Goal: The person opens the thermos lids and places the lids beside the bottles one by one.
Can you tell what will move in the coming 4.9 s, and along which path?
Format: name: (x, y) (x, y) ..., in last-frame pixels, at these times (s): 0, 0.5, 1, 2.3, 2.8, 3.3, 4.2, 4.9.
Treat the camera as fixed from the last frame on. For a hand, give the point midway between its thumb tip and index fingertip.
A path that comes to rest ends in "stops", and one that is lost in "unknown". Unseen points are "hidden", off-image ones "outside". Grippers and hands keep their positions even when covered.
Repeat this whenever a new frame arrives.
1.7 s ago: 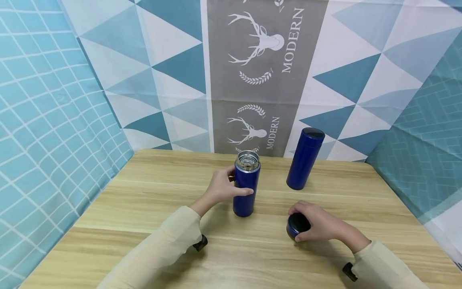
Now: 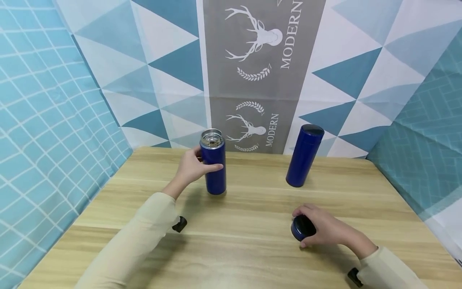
blue thermos bottle: (214, 163) (205, 164) stops
blue thermos bottle: (303, 159) (303, 159) (303, 159) (303, 159) (303, 159) (304, 160) (296, 162) (271, 173)
round blue thermos lid with black top: (312, 132) (312, 132) (312, 132) (312, 132) (312, 132) (313, 133) (303, 134) (279, 141)
left hand: (212, 158) (202, 160) (202, 159) (193, 183) (202, 200) (214, 194) (230, 192) (245, 184)
right hand: (294, 232) (294, 231) (299, 218) (322, 158) (317, 141) (306, 148) (294, 157) (268, 166)

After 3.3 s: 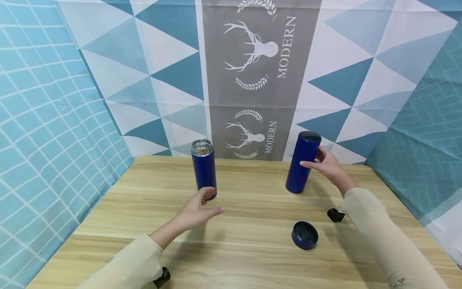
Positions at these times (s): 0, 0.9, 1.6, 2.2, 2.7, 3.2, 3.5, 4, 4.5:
blue thermos bottle: (302, 165) (294, 168) (270, 179) (260, 193) (254, 203) (253, 204) (253, 205) (252, 205) (250, 201)
round blue thermos lid with black top: (310, 139) (300, 140) (277, 147) (266, 161) (259, 171) (256, 174) (256, 174) (256, 174) (254, 170)
left hand: (214, 199) (230, 197) (245, 190) (248, 196) (240, 203) (245, 205) (244, 205) (254, 198) (252, 193)
right hand: (304, 153) (293, 162) (267, 172) (256, 186) (250, 195) (248, 196) (250, 195) (256, 175) (249, 171)

